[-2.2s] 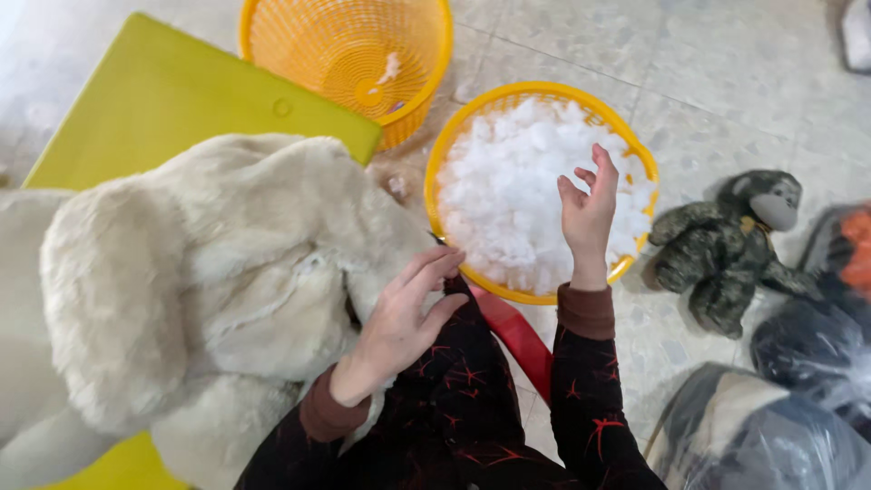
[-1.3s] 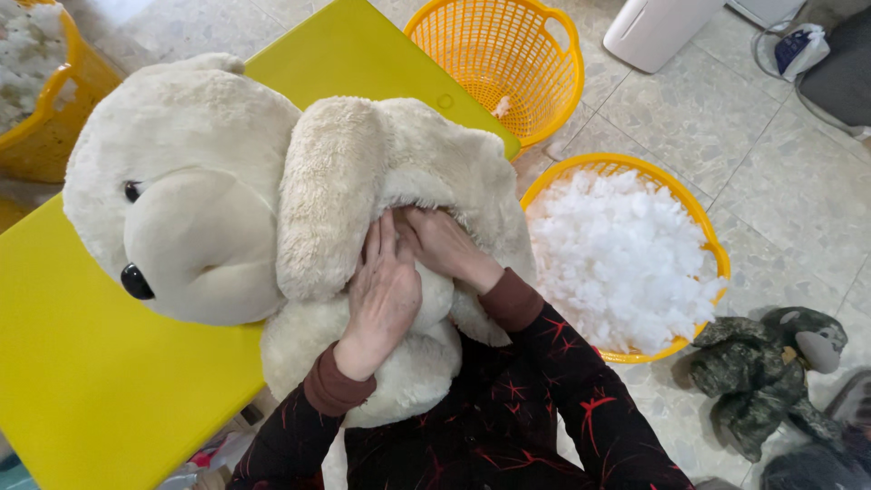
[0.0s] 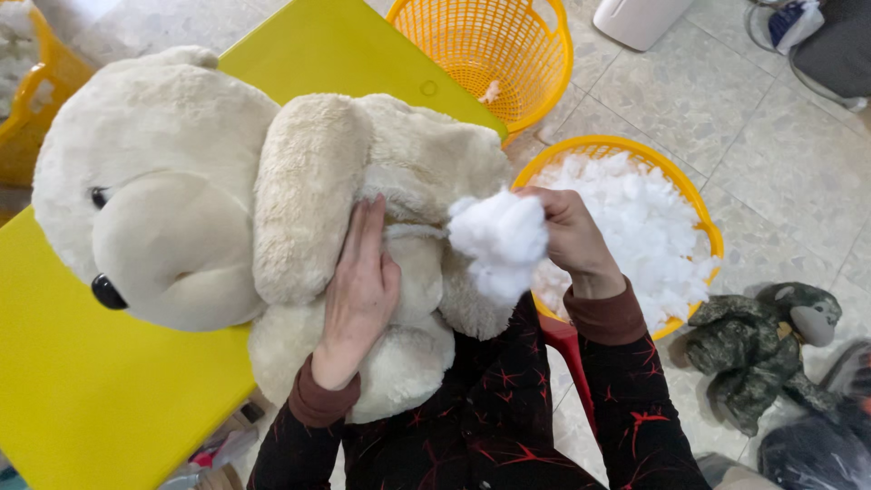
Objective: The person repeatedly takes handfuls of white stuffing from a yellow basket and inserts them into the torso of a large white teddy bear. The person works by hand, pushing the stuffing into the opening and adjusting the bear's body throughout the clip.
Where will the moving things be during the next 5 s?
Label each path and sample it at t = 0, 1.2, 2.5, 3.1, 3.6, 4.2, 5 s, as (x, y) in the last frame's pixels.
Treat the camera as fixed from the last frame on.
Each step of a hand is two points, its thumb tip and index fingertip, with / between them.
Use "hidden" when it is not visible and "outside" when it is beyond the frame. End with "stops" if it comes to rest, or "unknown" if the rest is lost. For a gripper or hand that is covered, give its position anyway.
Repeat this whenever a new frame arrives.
large white teddy bear: (293, 231) (276, 214) stops
clump of white stuffing: (497, 242) (590, 255) (707, 281) (650, 275) (666, 278) stops
left hand: (383, 257)/(375, 198) (589, 232)/(591, 216) (658, 179)/(692, 159) (675, 202)/(683, 197) (661, 183)/(665, 145) (642, 189)/(645, 185) (605, 254)/(601, 238)
right hand: (512, 227)/(503, 214) (805, 246)/(806, 243) (684, 288)/(700, 278) (644, 279)/(650, 272) (661, 282)/(668, 272) (657, 286)/(669, 272) (668, 271)/(676, 263)

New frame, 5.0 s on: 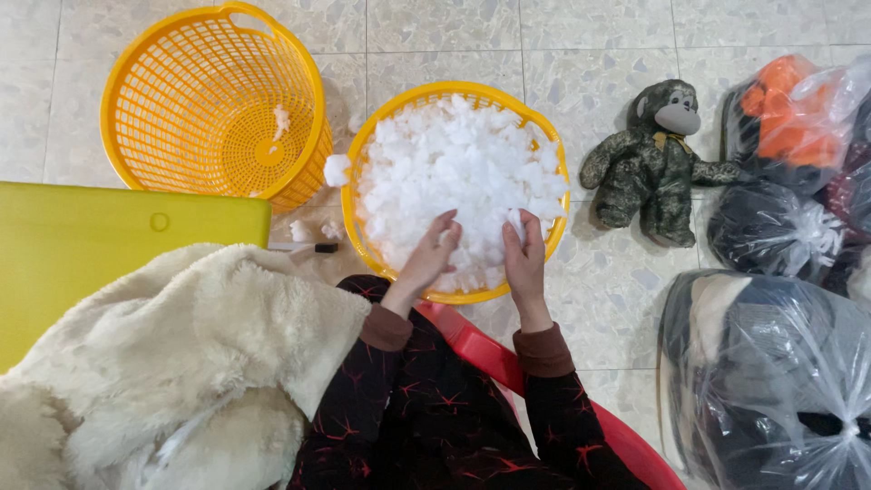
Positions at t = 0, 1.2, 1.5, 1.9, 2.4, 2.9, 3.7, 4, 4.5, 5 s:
large white teddy bear: (116, 402) (116, 402) (116, 402) (116, 402) (116, 402) (116, 402) (116, 402) (116, 402) (116, 402) outside
mostly empty yellow basket: (216, 108) (216, 108) (216, 108) (216, 108) (216, 108) (216, 108) (279, 138) (330, 151) (313, 163) (313, 163)
yellow basket full of white stuffing: (456, 192) (456, 192) (456, 192) (456, 192) (456, 192) (456, 192) (492, 199) (537, 213) (538, 239) (538, 239)
clump of white stuffing: (506, 229) (424, 237) (412, 229) hidden hidden hidden hidden hidden hidden hidden
left hand: (454, 237)/(447, 218) (431, 233)/(425, 219) (421, 224)/(420, 222) (463, 190)/(435, 180) (461, 192)/(451, 172) (236, 94)/(223, 88) (267, 115)/(258, 102) (290, 122)/(282, 100) (149, 367)/(150, 361) (182, 483)/(137, 456)
right hand: (506, 226)/(509, 212) (478, 206)/(485, 173) (489, 208)/(487, 201) (504, 187)/(525, 159) (473, 202)/(489, 150) (331, 160)/(313, 96) (375, 198)/(381, 182) (428, 208)/(426, 190) (278, 354)/(261, 361) (179, 380)/(156, 373)

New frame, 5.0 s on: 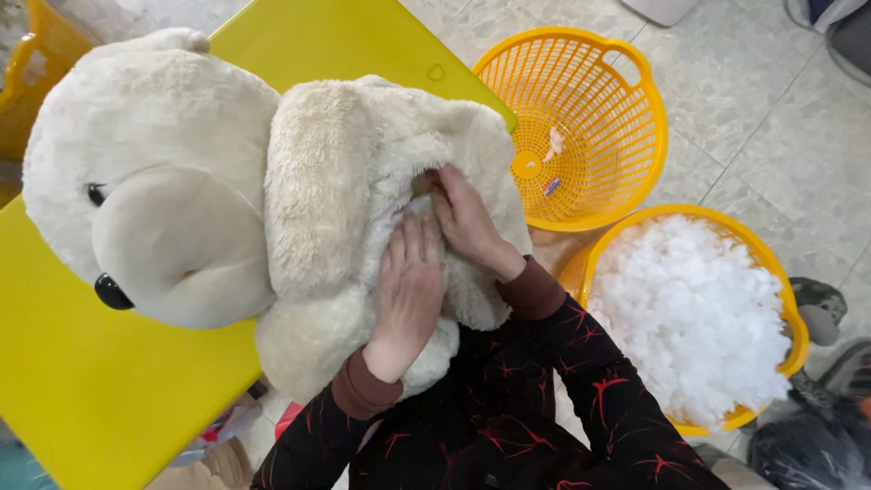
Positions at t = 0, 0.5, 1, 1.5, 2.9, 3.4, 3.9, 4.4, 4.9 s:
large white teddy bear: (299, 225) (295, 228) (284, 230) (295, 203) (300, 217) stops
clump of white stuffing: hidden hidden hidden hidden (575, 156) (572, 153) (557, 149) (555, 137) (605, 128)
left hand: (425, 267)/(421, 225) (415, 277)/(413, 269) (405, 250)/(404, 194) (411, 229)/(401, 188) (568, 150)/(568, 144) (579, 151)/(574, 145) (561, 146)/(557, 137) (558, 133)/(551, 126) (612, 126)/(597, 109)
right hand: (438, 201)/(432, 184) (393, 234)/(386, 226) (392, 237)/(388, 224) (415, 235)/(405, 218) (594, 153)/(594, 139) (593, 145)/(592, 142) (702, 121)/(697, 127) (544, 140)/(529, 136) (665, 128)/(623, 106)

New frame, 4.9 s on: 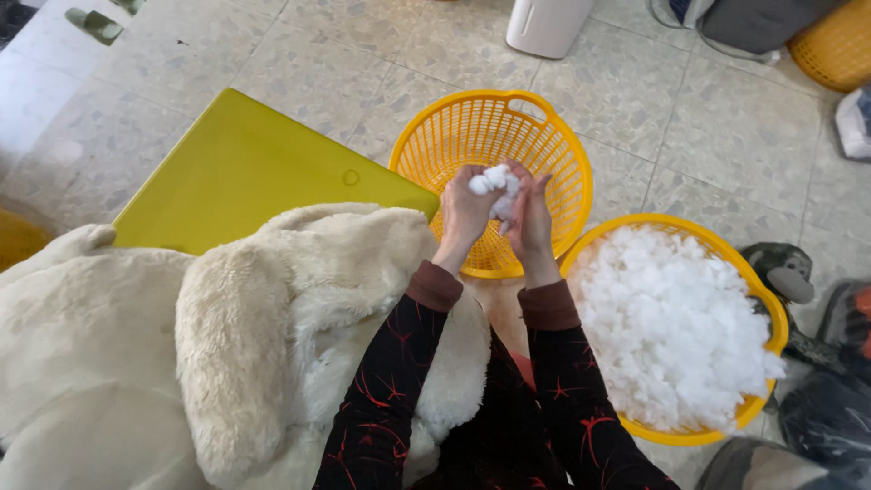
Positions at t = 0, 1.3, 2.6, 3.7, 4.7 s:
large white teddy bear: (231, 361) (231, 361) (231, 361) (221, 356) (282, 352)
clump of white stuffing: (497, 189) (563, 238) (573, 227) hidden hidden
left hand: (502, 186)/(485, 172) (514, 176)/(515, 170) (514, 180)/(516, 177) (354, 336)/(349, 337) (337, 394)/(328, 383)
right hand: (548, 178)/(506, 165) (566, 234)/(573, 223) (567, 230)/(577, 224) (339, 349)/(324, 332) (375, 279)/(368, 254)

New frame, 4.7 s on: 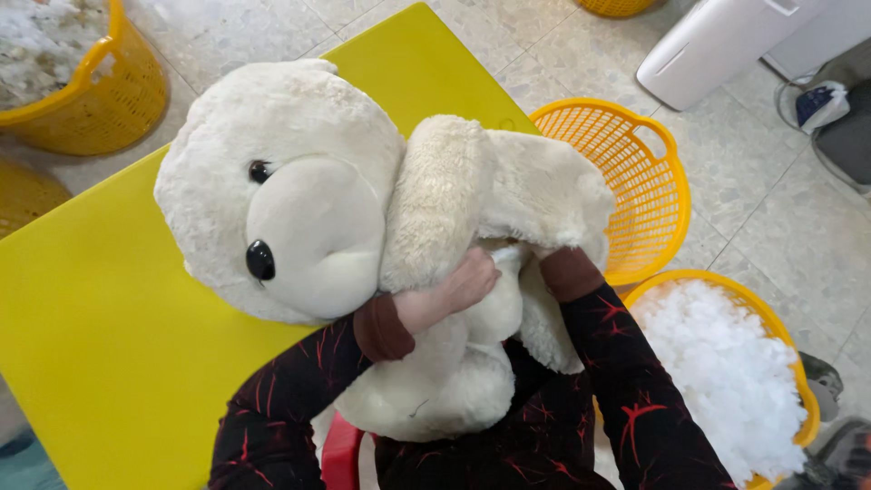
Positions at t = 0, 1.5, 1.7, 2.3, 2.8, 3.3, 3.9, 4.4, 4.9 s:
large white teddy bear: (401, 238) (377, 224) (366, 225) (349, 220) (343, 210) stops
clump of white stuffing: hidden hidden hidden (635, 210) (692, 216) (744, 182) (707, 222) (715, 239) (720, 241)
left hand: (481, 271)/(477, 259) (569, 216)/(572, 192) (534, 186)/(524, 181) (543, 172)/(534, 173) (700, 220)/(695, 210) (600, 214)/(601, 217) (719, 217)/(709, 180) (678, 166)/(697, 140) (730, 214)/(727, 211)
right hand: (518, 205)/(517, 182) (464, 241)/(466, 217) (503, 253)/(506, 240) (674, 211)/(670, 183) (729, 210)/(732, 197) (736, 185)/(777, 169) (701, 228)/(719, 206) (720, 239)/(727, 232) (714, 240)/(725, 233)

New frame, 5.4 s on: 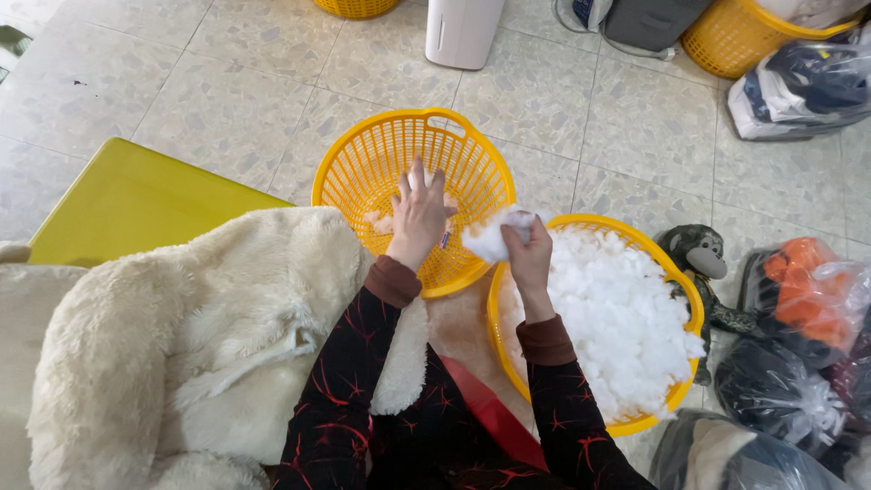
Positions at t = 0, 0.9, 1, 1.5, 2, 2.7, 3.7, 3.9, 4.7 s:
large white teddy bear: (136, 367) (136, 367) (136, 367) (136, 367) (136, 367) (136, 367) (136, 367) (136, 367) (164, 398)
clump of white stuffing: (494, 234) (416, 214) (420, 214) (419, 223) (430, 222) (425, 224) (433, 212) (451, 222) hidden
left hand: (454, 206)/(441, 165) (416, 215)/(401, 201) (413, 216)/(403, 196) (419, 224)/(413, 213) (419, 229)/(410, 220) (407, 219)/(404, 216) (419, 225)/(420, 190) (431, 239)/(433, 199) (284, 345)/(277, 341)
right hand: (507, 228)/(511, 219) (475, 182)/(482, 154) (455, 192)/(470, 159) (528, 156)/(525, 158) (474, 182)/(472, 179) (470, 200)/(471, 208) (468, 213)/(462, 206) (454, 230)/(445, 213) (312, 366)/(301, 353)

